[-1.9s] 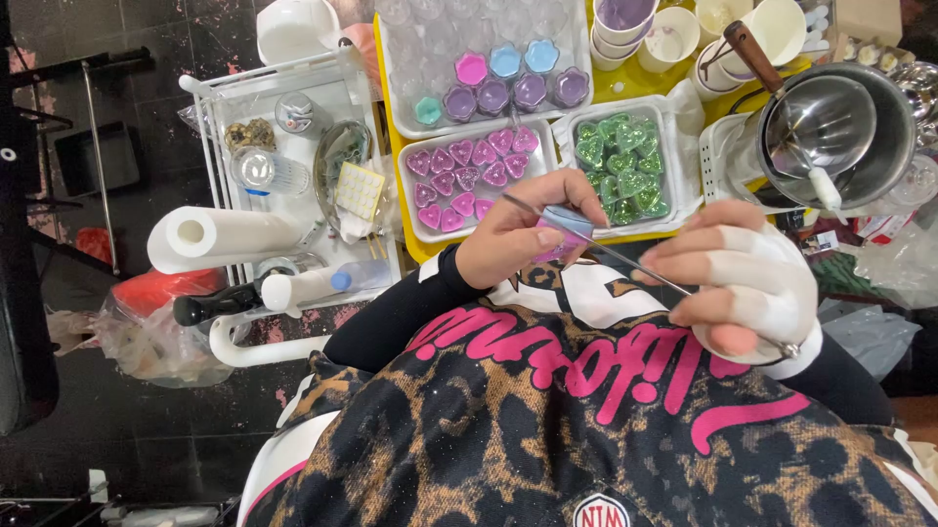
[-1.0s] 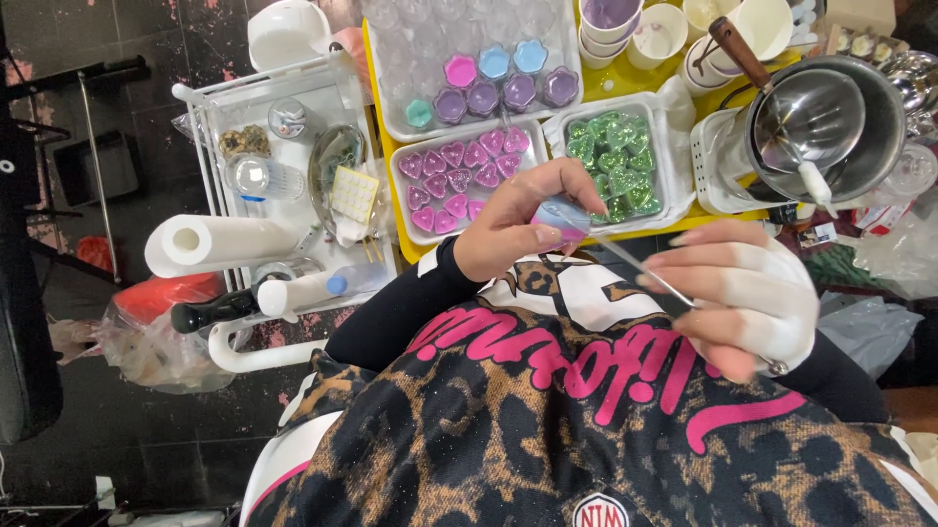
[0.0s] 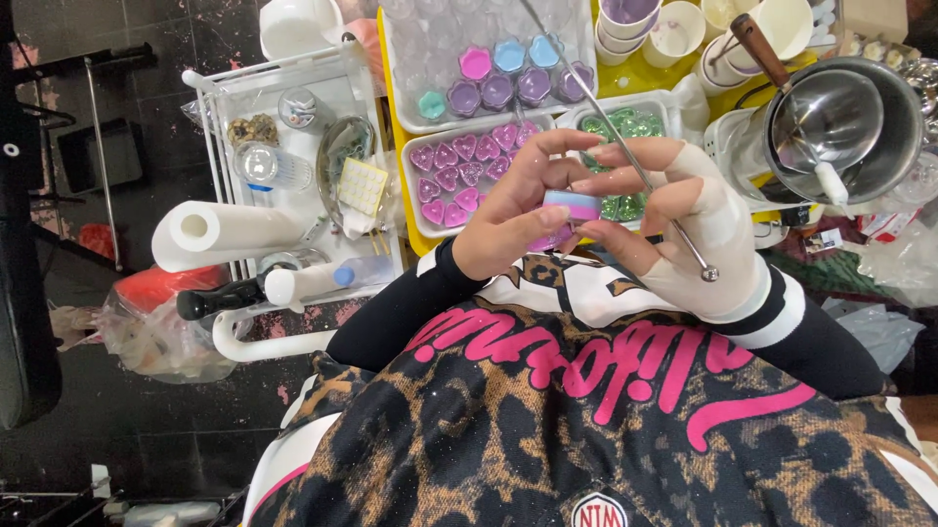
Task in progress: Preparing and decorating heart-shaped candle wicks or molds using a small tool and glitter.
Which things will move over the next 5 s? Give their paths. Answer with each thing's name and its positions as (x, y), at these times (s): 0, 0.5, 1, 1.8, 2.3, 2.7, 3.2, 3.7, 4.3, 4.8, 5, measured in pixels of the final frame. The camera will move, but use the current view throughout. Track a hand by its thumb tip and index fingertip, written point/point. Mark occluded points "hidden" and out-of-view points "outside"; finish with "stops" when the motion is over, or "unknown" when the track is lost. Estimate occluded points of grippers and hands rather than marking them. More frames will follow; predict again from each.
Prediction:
long thin metal spatula tool: (619, 139) (681, 139) (667, 183) (644, 252) hidden hidden hidden hidden (634, 147) (676, 185) (701, 206)
pink glitter heart mold: (570, 214) (561, 190) (567, 230) (568, 233) (579, 163) (550, 155) (539, 148) (396, 186) stops
pink glitter heart mold: hidden (538, 217) (535, 237) (542, 266) (452, 217) (454, 224) (460, 222) (483, 221) (524, 222) (519, 223) (506, 223)
left hand: (561, 208)/(588, 136) (585, 231)/(579, 166) (569, 259)/(599, 200) (548, 236)/(604, 198) (409, 193)/(465, 126) (419, 206)/(474, 139) (415, 195)/(478, 140) (422, 207)/(485, 136) (453, 252)/(462, 141) (481, 237)/(538, 187) (482, 244)/(513, 192)
right hand: (592, 235)/(648, 211) (610, 202)/(677, 173) (655, 248)/(664, 211) (575, 278)/(619, 215) (574, 191)/(608, 167) (560, 183)/(596, 162) (563, 168)/(582, 135) (569, 152)/(587, 128) (532, 250)/(530, 190) (548, 260)/(534, 183) (729, 280)/(656, 176)

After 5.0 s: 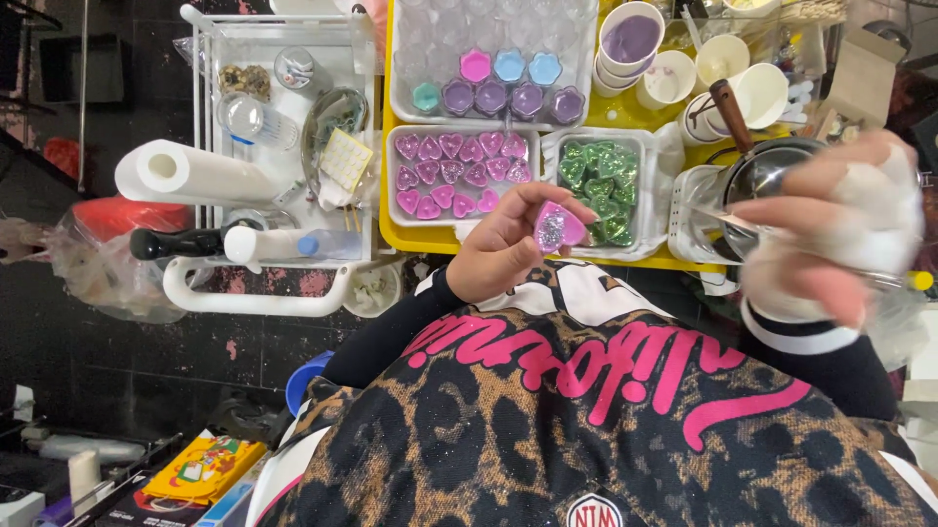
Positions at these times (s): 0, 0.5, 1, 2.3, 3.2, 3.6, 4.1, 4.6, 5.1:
long thin metal spatula tool: (799, 246) (729, 251) (728, 266) (733, 270) (730, 266) (754, 243) (586, 241) (560, 238) (551, 239)
pink glitter heart mold: (557, 227) (538, 235) (538, 240) (548, 245) (551, 245) (517, 210) (462, 178) (435, 200) (441, 201)
left hand: (533, 244)/(566, 197) (532, 265)/(523, 211) (534, 274)/(524, 217) (537, 278)/(535, 221) (539, 278)/(541, 223) (512, 238)/(506, 189) (459, 208)/(449, 159) (432, 228)/(420, 183) (443, 227)/(429, 184)
right hand: (833, 323)/(741, 208) (911, 290)/(826, 264) (861, 292)/(791, 273) (839, 298)/(778, 275) (853, 297)/(791, 273) (900, 291)/(829, 270) (626, 228)/(613, 241) (569, 249)/(566, 242) (563, 252)/(566, 249)

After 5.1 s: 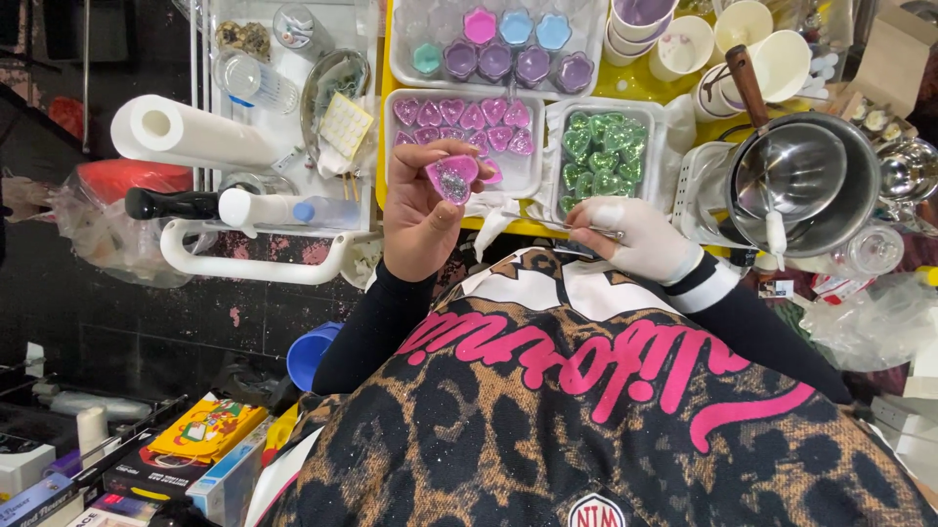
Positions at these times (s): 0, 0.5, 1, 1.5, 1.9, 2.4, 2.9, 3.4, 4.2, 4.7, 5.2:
long thin metal spatula tool: (564, 222) (625, 192) (736, 169) (686, 234) (674, 234) (704, 219) (692, 229) (647, 218) (641, 217) (667, 231) (697, 181)
pink glitter heart mold: (451, 179) (465, 183) (542, 203) (565, 194) (573, 201) (579, 202) (580, 203) (579, 205) (578, 205) (578, 206) (577, 215)
left hand: (453, 207)/(438, 158) (459, 207)/(454, 160) (536, 233)/(544, 173) (574, 231)/(539, 129) (586, 232)/(538, 129) (580, 232)/(520, 99) (571, 227)/(515, 92) (571, 229)/(521, 97) (570, 231)/(520, 100) (570, 232)/(523, 104) (583, 247)/(598, 187)
right hand: (576, 236)/(579, 233) (697, 167)/(674, 186) (855, 265)/(768, 233) (773, 275)/(704, 268) (741, 274)/(687, 274) (780, 262)/(714, 263) (759, 260)/(701, 267) (729, 261)/(684, 270) (710, 263)/(671, 269) (725, 261)/(679, 266) (787, 239)/(722, 244)

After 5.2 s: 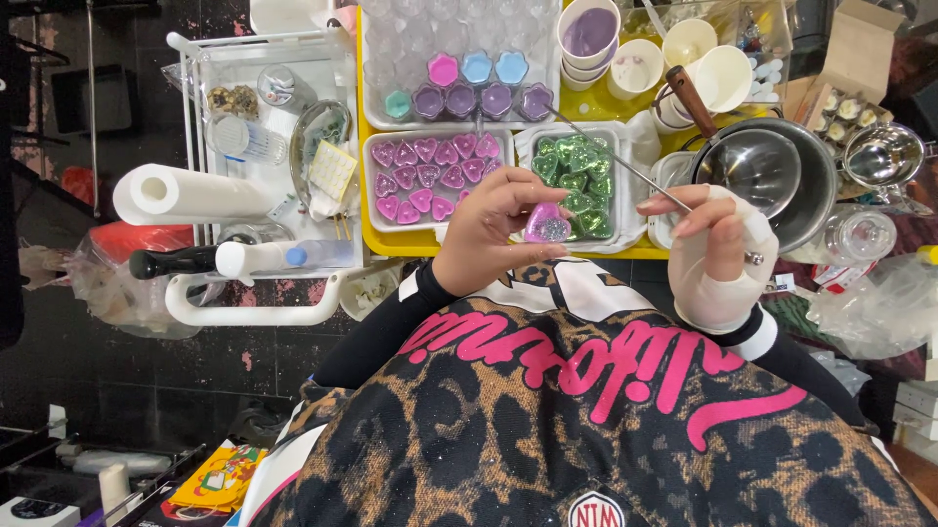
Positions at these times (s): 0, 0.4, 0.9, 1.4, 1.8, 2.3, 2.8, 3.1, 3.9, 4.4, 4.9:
long thin metal spatula tool: (649, 181) (646, 185) (626, 204) (601, 220) (615, 225) (623, 226) (621, 220) (605, 223) (599, 171) (594, 147) (605, 137)
pink glitter heart mold: (547, 224) (538, 213) (534, 201) (530, 201) (531, 200) (528, 200) (527, 198) (527, 198) (556, 213) (566, 217) (559, 237)
left hand: (557, 254)/(562, 196) (570, 244)/(533, 198) (577, 235)/(523, 189) (575, 229)/(521, 188) (574, 226)/(522, 188) (571, 222)/(518, 188) (569, 222)/(516, 186) (569, 221)/(514, 185) (581, 255)/(546, 173) (572, 266)/(562, 162) (552, 215)/(578, 197)
right hand: (736, 226)/(683, 238) (723, 229)/(679, 235) (695, 252)/(652, 260) (662, 258)/(633, 268) (662, 251)/(633, 264) (674, 257)/(643, 267) (667, 246)/(637, 260) (655, 257)/(627, 267) (565, 278)/(607, 234) (570, 243)/(614, 230) (595, 233)/(634, 221)

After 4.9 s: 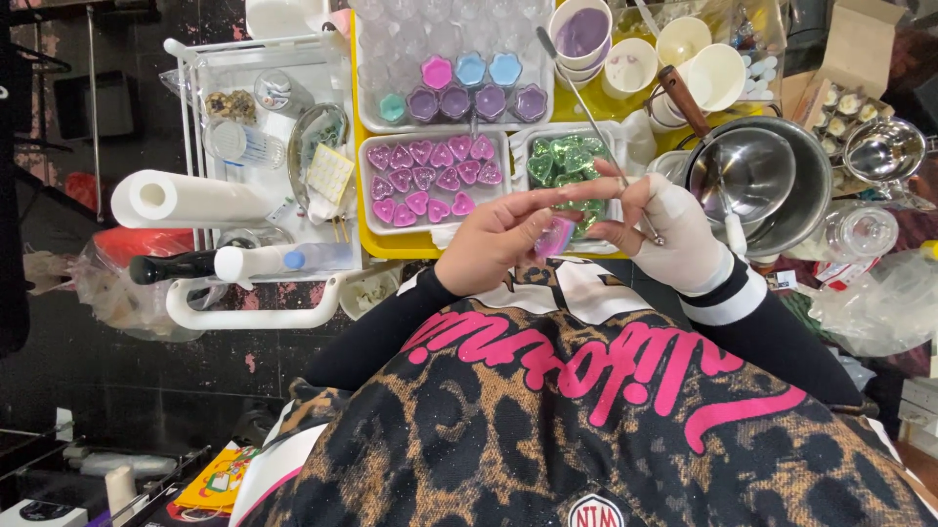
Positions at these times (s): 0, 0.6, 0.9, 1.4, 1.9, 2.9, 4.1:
long thin metal spatula tool: (598, 135) (571, 141) (588, 136) (591, 140) (585, 144) (580, 135) (606, 179)
pink glitter heart mold: (554, 236) (543, 205) (556, 200) (562, 203) (557, 205) (557, 200) (517, 211)
left hand: (547, 214)/(574, 196) (522, 174)/(547, 168) (481, 152)/(541, 162) (476, 186)/(464, 186) (459, 184)/(468, 163) (471, 179)/(458, 187) (495, 190)/(536, 194)
right hand: (590, 231)/(629, 218) (540, 236)/(588, 209) (556, 232)/(605, 208) (559, 237)/(606, 214) (555, 235)/(601, 213) (552, 234)/(599, 210) (680, 223)/(620, 220)

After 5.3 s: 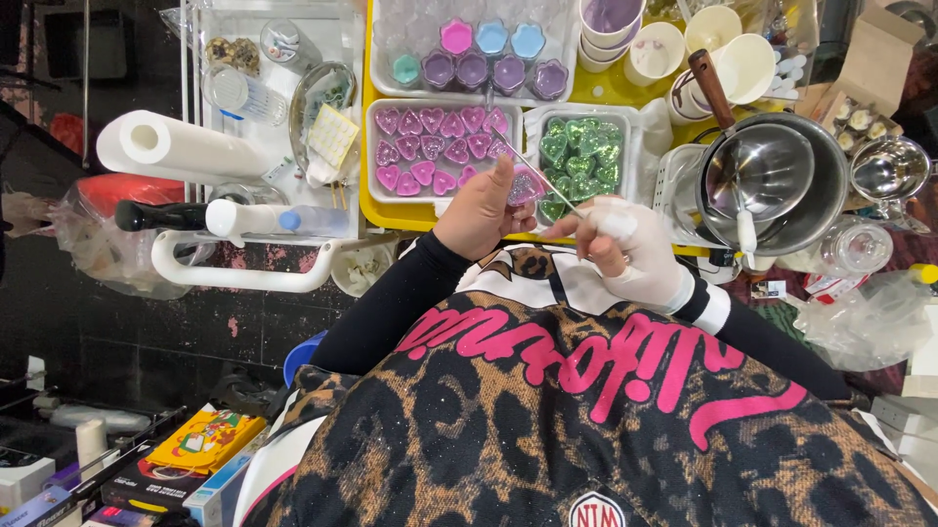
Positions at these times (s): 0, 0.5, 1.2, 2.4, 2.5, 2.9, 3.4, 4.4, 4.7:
long thin metal spatula tool: (564, 201) (570, 186) (555, 198) (568, 244) (574, 208) (600, 174) hidden hidden hidden
pink glitter heart mold: (525, 186) (523, 189) (524, 187) (539, 185) (541, 184) (545, 185) (547, 186) (534, 192) (528, 197)
left hand: (500, 159)/(536, 186) (495, 158)/(539, 193) (496, 156)/(548, 191) (505, 162)/(566, 179) (505, 161)/(568, 178) (511, 162)/(572, 177) (520, 169)/(568, 160) (516, 157)/(551, 193) (495, 148)/(537, 209)
right hand: (593, 248)/(589, 253) (595, 246)/(591, 246) (577, 257)/(584, 259) (605, 241)/(601, 249) (578, 240)/(586, 251) (616, 236)/(605, 237) (645, 244)/(620, 251) (653, 228)/(619, 243) (618, 239)/(594, 250)

